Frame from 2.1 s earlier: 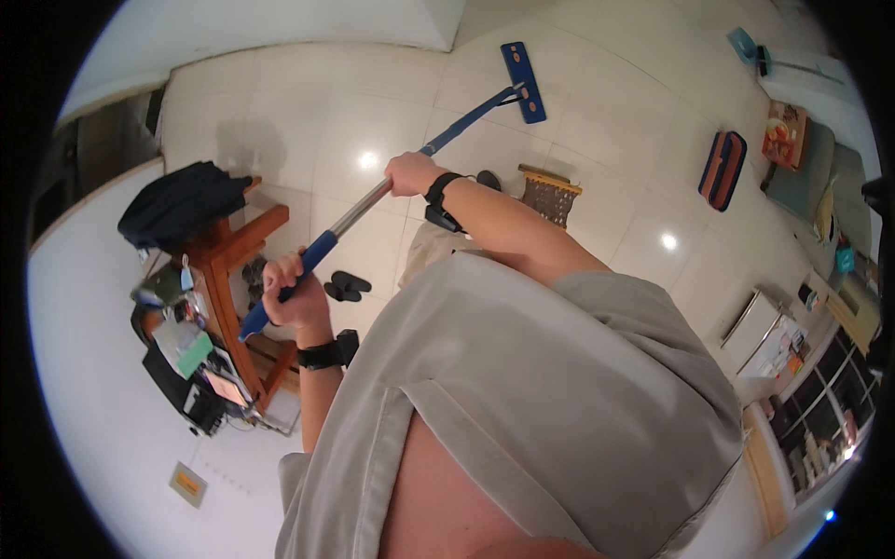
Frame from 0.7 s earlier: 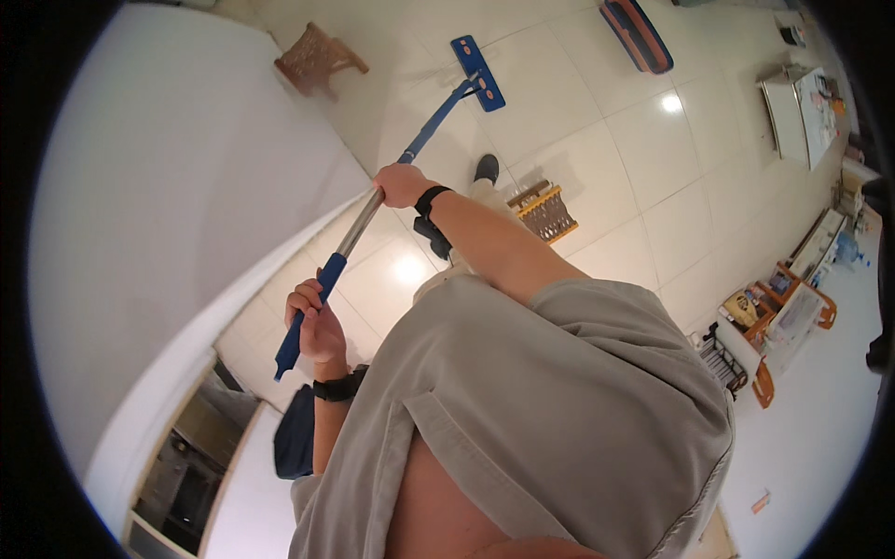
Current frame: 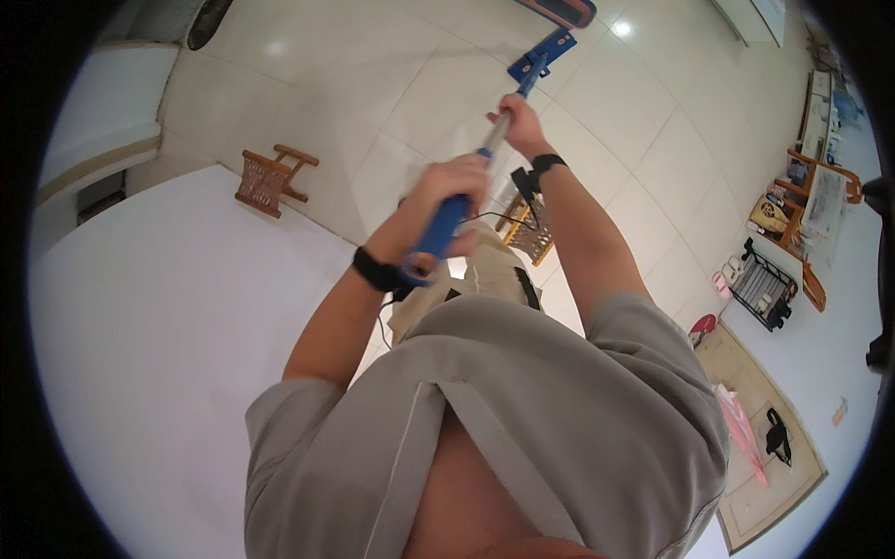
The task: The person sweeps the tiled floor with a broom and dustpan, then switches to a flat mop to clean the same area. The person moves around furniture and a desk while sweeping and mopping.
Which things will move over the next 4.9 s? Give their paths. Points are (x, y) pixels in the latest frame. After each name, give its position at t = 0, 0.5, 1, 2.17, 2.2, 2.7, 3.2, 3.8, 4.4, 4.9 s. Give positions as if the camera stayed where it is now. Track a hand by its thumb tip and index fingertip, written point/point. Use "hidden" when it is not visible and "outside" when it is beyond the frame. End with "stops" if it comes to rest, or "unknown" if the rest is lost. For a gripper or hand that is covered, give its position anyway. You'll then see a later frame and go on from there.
blue flat mop with metal pole: (503, 123) (473, 170) (317, 152) (632, 197) (631, 201) (476, 97) (356, 45) (326, 177) (317, 142) outside
left hand: (477, 239)/(460, 207) (404, 321)/(412, 299) (167, 265)/(175, 262) (590, 256)/(609, 236) (589, 273)/(610, 255) (321, 136)/(354, 105) outside (245, 136)/(253, 116) (190, 61)/(198, 47) unknown
right hand: (486, 116)/(501, 111) (467, 172)/(484, 164) (300, 188)/(305, 176) (602, 177)/(613, 179) (603, 185)/(615, 188) (454, 105)/(474, 106) (317, 42)/(328, 36) (333, 152)/(340, 161) (337, 116)/(348, 115) outside

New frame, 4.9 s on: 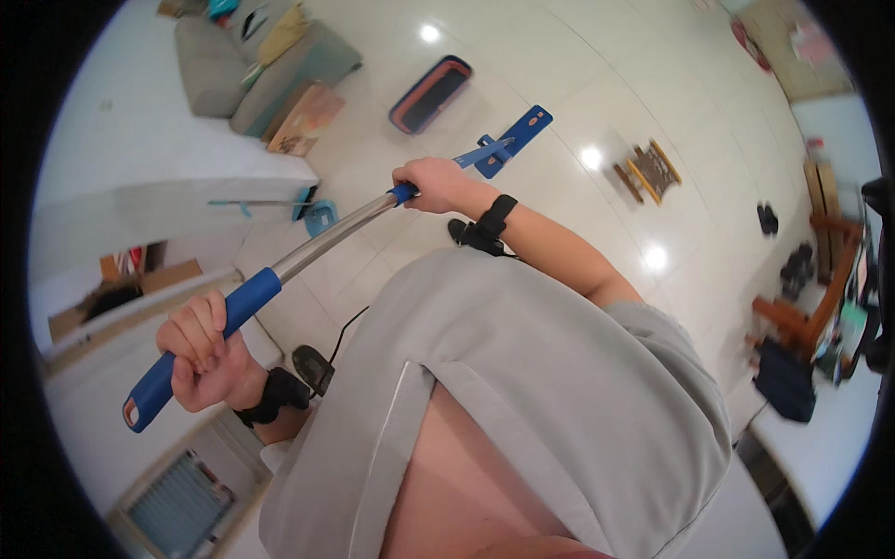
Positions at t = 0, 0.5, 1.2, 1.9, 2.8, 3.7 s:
blue flat mop with metal pole: (392, 198) (329, 110) (347, 65) (340, 67) (338, 55) (384, 128)
left hand: (180, 369)/(193, 369) (220, 189)/(223, 206) (289, 69)/(274, 71) (271, 63)/(262, 74) (230, 41)/(220, 56) (389, 323)/(367, 267)
right hand: (408, 204)/(405, 191) (367, 125)/(362, 114) (383, 94)/(379, 89) (384, 94)/(376, 90) (380, 82)/(386, 83) (403, 101)/(401, 105)

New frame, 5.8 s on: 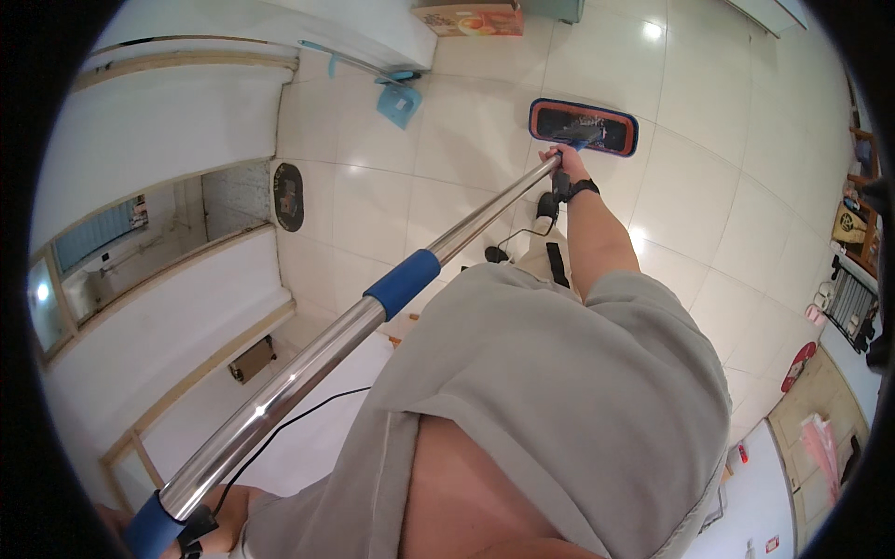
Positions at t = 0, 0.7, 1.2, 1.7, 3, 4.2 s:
blue flat mop with metal pole: (482, 217) (493, 208) (477, 204) (449, 215) (498, 474) (534, 508)
right hand: (554, 145)/(555, 151) (514, 161)/(517, 165) (536, 142)/(534, 146) (549, 139)/(545, 143) (540, 404)/(535, 400) (542, 483)/(543, 481)

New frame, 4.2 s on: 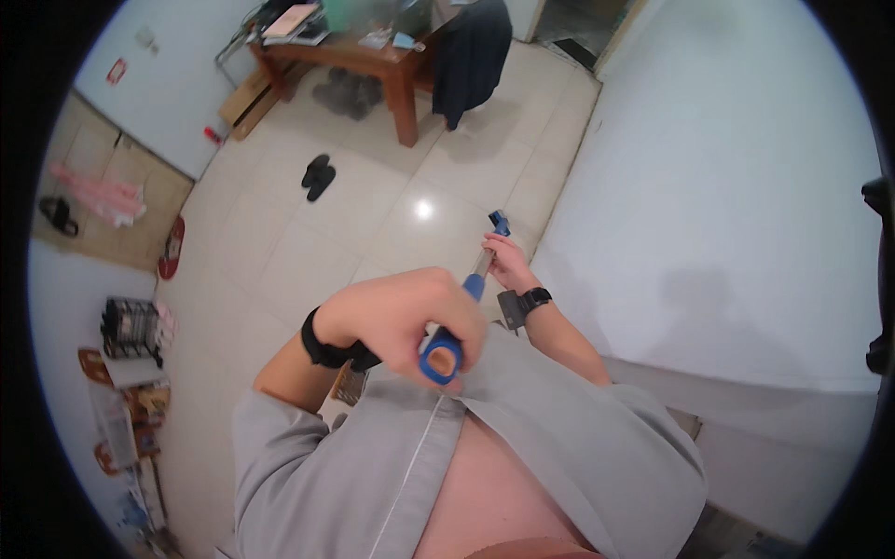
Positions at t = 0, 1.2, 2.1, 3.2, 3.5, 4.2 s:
blue flat mop with metal pole: (484, 263) outside outside outside outside outside
left hand: (451, 381)/(453, 365) outside outside outside outside outside
right hand: (484, 241)/(484, 233) outside outside outside outside outside

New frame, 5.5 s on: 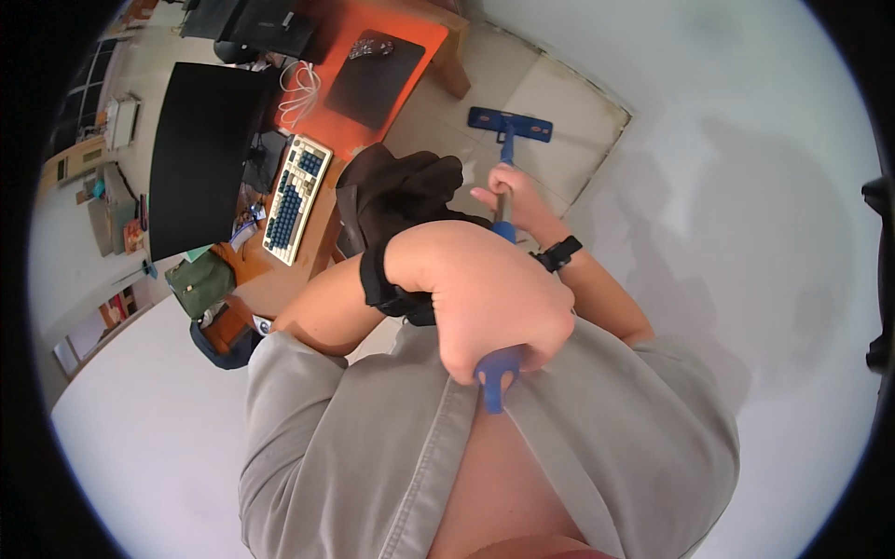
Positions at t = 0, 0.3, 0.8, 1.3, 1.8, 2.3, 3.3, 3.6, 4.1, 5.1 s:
blue flat mop with metal pole: (503, 198) (459, 194) (406, 189) (501, 167) (532, 251) (402, 282) (478, 232) (533, 299) (417, 346) (445, 370)
left hand: (469, 378)/(475, 343) (460, 360)/(456, 331) (349, 308)/(324, 312) (431, 271)/(412, 261) (479, 390)/(485, 372) (357, 408)/(344, 399) (441, 347)/(427, 342) (485, 417)/(492, 408) (372, 439)/(369, 437) (398, 451)/(394, 448)
right hand: (485, 196)/(512, 194) (430, 194)/(454, 190) (410, 204)/(419, 195) (489, 170)/(498, 168) (520, 211)/(534, 226) (411, 248)/(421, 242) (472, 201)/(481, 199) (530, 253)/(537, 261) (422, 295)/(431, 296) (451, 316)/(461, 317)

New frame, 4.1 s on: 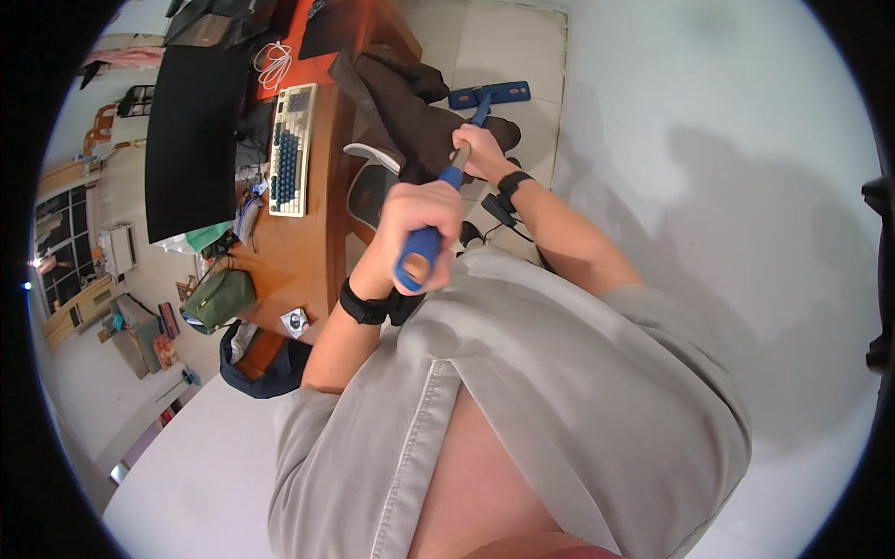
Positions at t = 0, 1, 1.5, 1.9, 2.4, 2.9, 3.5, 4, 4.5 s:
blue flat mop with metal pole: (461, 154) (511, 194) (466, 305) (447, 355) (471, 372) (371, 383) (357, 382) (433, 425) (353, 441)
left hand: (440, 257)/(432, 242) (496, 301)/(485, 288) (430, 415)/(425, 409) (401, 470)/(409, 457) (447, 492)/(446, 479) (345, 484)/(336, 470) (307, 444)/(307, 440) (407, 500)/(407, 494) (320, 512)/(319, 505)
right hand: (451, 156)/(461, 150) (494, 179)/(505, 174) (463, 264)/(477, 262) (444, 321)/(460, 312) (463, 341)/(481, 331) (386, 345)/(393, 335) (372, 352)/(377, 343) (437, 376)/(448, 376) (365, 411)/(371, 399)

